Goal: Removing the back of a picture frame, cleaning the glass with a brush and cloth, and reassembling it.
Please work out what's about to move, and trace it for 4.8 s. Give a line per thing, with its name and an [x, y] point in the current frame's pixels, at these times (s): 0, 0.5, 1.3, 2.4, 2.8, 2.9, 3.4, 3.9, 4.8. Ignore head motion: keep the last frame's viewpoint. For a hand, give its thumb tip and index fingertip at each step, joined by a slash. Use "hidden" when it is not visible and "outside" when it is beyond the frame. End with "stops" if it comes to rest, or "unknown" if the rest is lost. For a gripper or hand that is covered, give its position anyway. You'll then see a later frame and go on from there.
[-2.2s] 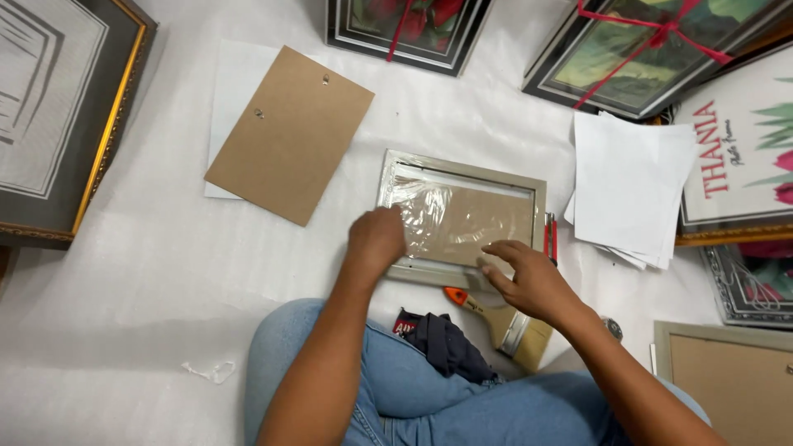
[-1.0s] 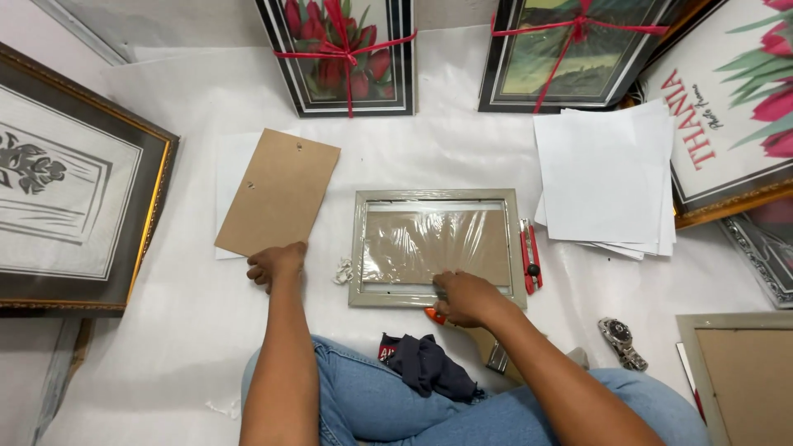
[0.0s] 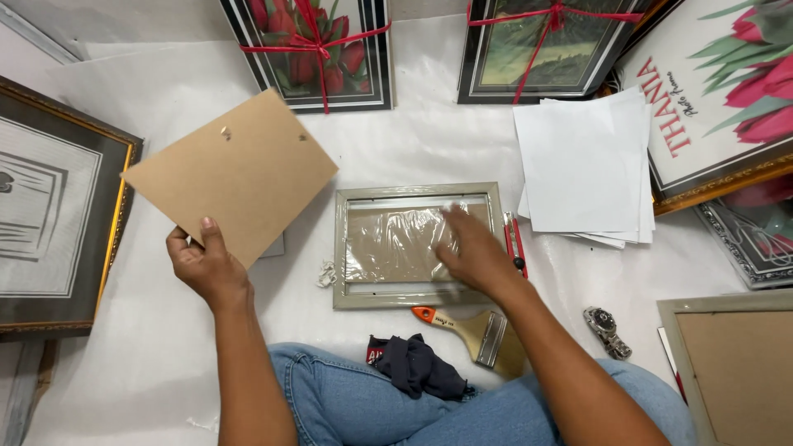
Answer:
brown backing board: [230, 177] [445, 225] [416, 221] [411, 240] [412, 241] [412, 241] [416, 242] [426, 244] [416, 243]
left hand: [206, 219]/[192, 222] [375, 238]/[371, 232] [467, 346]/[441, 283] [460, 342]/[436, 289] [459, 338]/[437, 283] [459, 337]/[437, 283] [431, 292]/[406, 260] [375, 260]/[347, 241] [417, 272]/[382, 235]
right hand: [436, 251]/[445, 219] [490, 213]/[508, 180] [454, 199]/[453, 180] [446, 222]/[431, 191] [436, 233]/[431, 192] [430, 240]/[431, 195] [464, 231]/[479, 192] [498, 254]/[496, 253] [524, 228]/[523, 217]

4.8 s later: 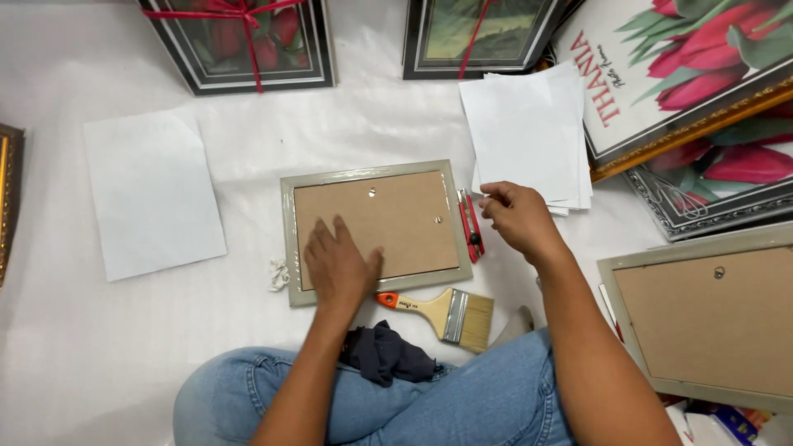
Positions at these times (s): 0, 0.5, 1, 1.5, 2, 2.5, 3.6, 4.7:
left hand: [380, 258]/[340, 222] [468, 249]/[419, 205] [471, 244]/[413, 200] [476, 244]/[415, 201] [480, 244]/[418, 201] [476, 244]/[415, 202] [429, 232]/[408, 207] [313, 242]/[295, 230]
right hand: [488, 205]/[484, 193] [487, 200]/[480, 202] [463, 217]/[470, 205] [456, 218]/[463, 206] [458, 214]/[464, 209] [456, 213]/[464, 208] [455, 199]/[456, 196] [466, 217]/[459, 207]

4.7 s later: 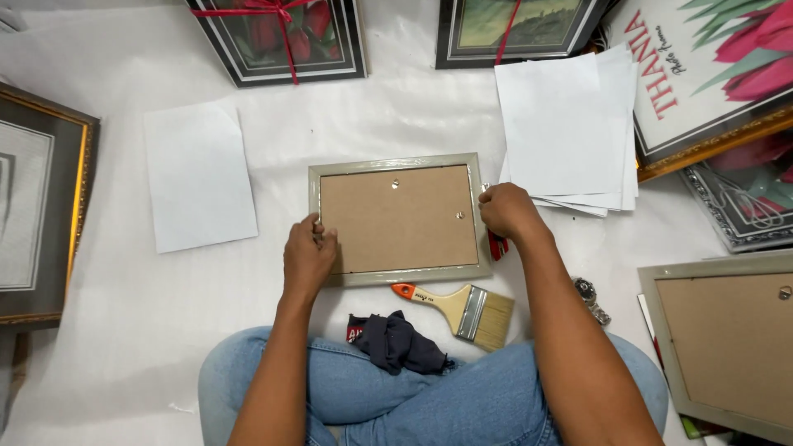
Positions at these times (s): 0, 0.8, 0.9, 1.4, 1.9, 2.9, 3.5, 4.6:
left hand: [331, 231]/[317, 218] [331, 237]/[326, 223] [333, 237]/[326, 223] [346, 244]/[327, 227] [362, 282]/[351, 262] [358, 279]/[352, 265] [357, 279]/[351, 264] [355, 203]/[345, 179]
right hand: [489, 212]/[483, 201] [487, 223]/[474, 216] [487, 223]/[473, 216] [479, 230]/[472, 223] [453, 283]/[456, 262] [459, 270]/[456, 265] [457, 266]/[454, 265] [435, 209]/[444, 171]

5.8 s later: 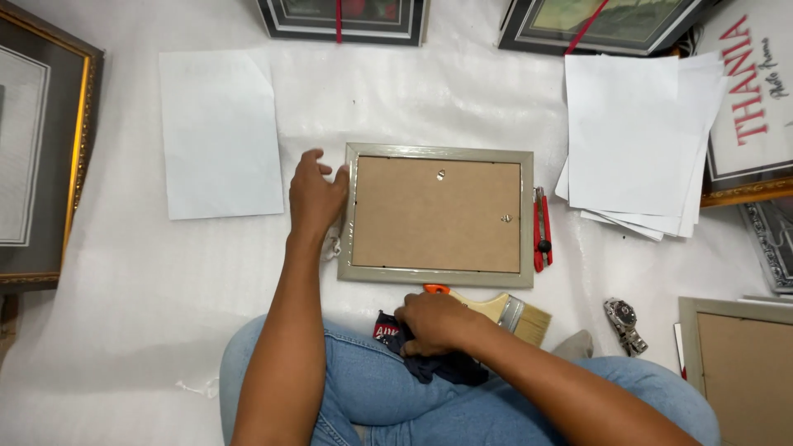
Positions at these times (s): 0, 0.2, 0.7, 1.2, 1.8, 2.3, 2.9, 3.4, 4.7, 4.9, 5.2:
brown backing board: [436, 214] [436, 214] [436, 214] [446, 203] [430, 199] [458, 185] [482, 189] [481, 170] hidden hidden hidden
grey-beige picture frame: [436, 216] [436, 216] [436, 216] [445, 204] [430, 200] [461, 188] [488, 189] [481, 170] [407, 150] [403, 150] [395, 182]
dark cloth with red print: [430, 354] [429, 348] [509, 291] [542, 260] [521, 258] [588, 243] [600, 238] [535, 217] [420, 162] [411, 206] [425, 27]
left hand: [347, 173]/[323, 159] [346, 219]/[323, 205] [343, 235]/[323, 217] [361, 227]/[341, 213] [357, 190]/[334, 205] [373, 188]/[358, 202] [418, 225]/[382, 207] [576, 274]/[485, 138] [401, 257]/[376, 131] [395, 255]/[378, 140] [390, 254]/[379, 145]
right hand: [408, 350]/[406, 324] [415, 343]/[406, 318] [491, 266]/[486, 261] [526, 226]/[547, 221] [514, 227]/[532, 224] [576, 204]/[580, 216] [613, 193]/[616, 211] [562, 183]/[541, 197] [415, 207]/[407, 189] [413, 205]/[410, 200] [432, 60]/[418, 38]

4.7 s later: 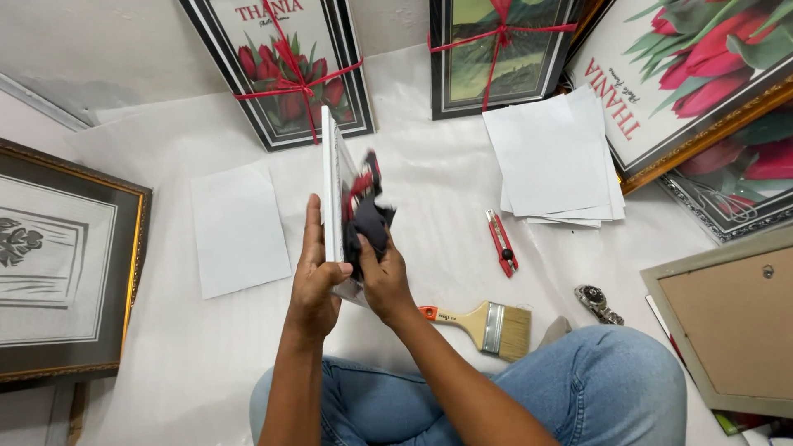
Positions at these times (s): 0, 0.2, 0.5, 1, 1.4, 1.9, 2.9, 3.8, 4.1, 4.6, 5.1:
grey-beige picture frame: [339, 204] [340, 205] [341, 228] [343, 202] [352, 208] [343, 204] [348, 209] [351, 200] [354, 198] [391, 201] [445, 213]
dark cloth with red print: [367, 217] [372, 253] [336, 134] [382, 211] [386, 274] [374, 285] [386, 297] [378, 165] [386, 211] [430, 329] [459, 315]
left hand: [345, 271]/[318, 197] [343, 274]/[324, 204] [341, 275]/[327, 208] [352, 280]/[339, 204] [366, 274]/[348, 204] [355, 277]/[341, 208] [360, 284]/[343, 213] [358, 280]/[350, 208] [365, 276]/[350, 206] [409, 288]/[386, 212] [502, 285]/[444, 219]
right hand: [365, 247]/[361, 238] [367, 248]/[371, 248] [340, 149]/[331, 139] [376, 202]/[376, 210] [376, 274]/[372, 281] [370, 291]/[357, 283] [380, 291]/[380, 291] [373, 176]/[362, 165] [382, 209]/[373, 215] [427, 294]/[423, 304] [504, 208]/[464, 208]

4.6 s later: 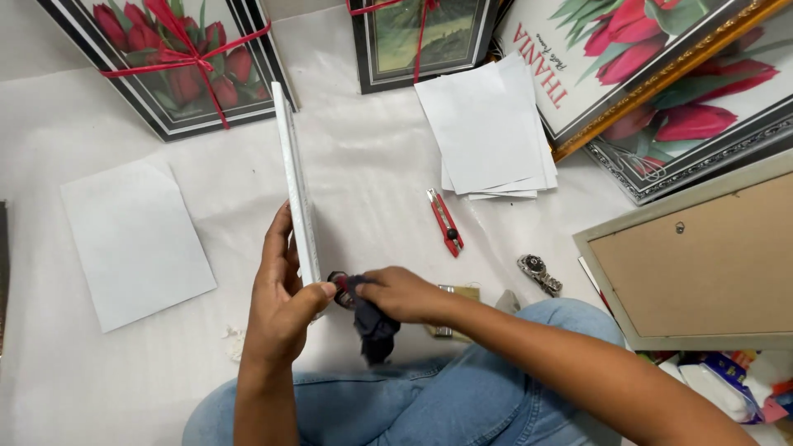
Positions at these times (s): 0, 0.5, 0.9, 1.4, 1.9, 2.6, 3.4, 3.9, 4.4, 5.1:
brown backing board: hidden [355, 200] [379, 215] [350, 224] [300, 226] [319, 225] [319, 232] [312, 230] stops
grey-beige picture frame: [297, 192] [361, 198] [384, 212] [354, 222] [300, 226] [319, 225] [320, 233] [312, 230] stops
dark cloth with red print: [368, 316] [396, 297] [396, 297] [396, 297] [396, 297] [396, 297] [359, 319] [332, 336] stops
left hand: [331, 295]/[293, 205] [435, 273]/[365, 205] [327, 251]/[291, 253] [288, 234]/[286, 262] [230, 248]/[229, 267] [271, 246]/[238, 248] [351, 333]/[348, 316] [255, 304]/[257, 296] [276, 303]/[268, 300] [274, 300]/[267, 300]
right hand: [358, 288]/[356, 296] [428, 187]/[386, 188] [419, 216]/[408, 195] [427, 218]/[413, 201] [395, 220]/[406, 196] [399, 226]/[407, 195] [394, 238]/[402, 205] [380, 251]/[373, 245] [365, 266]/[371, 262] [365, 260]/[372, 260]

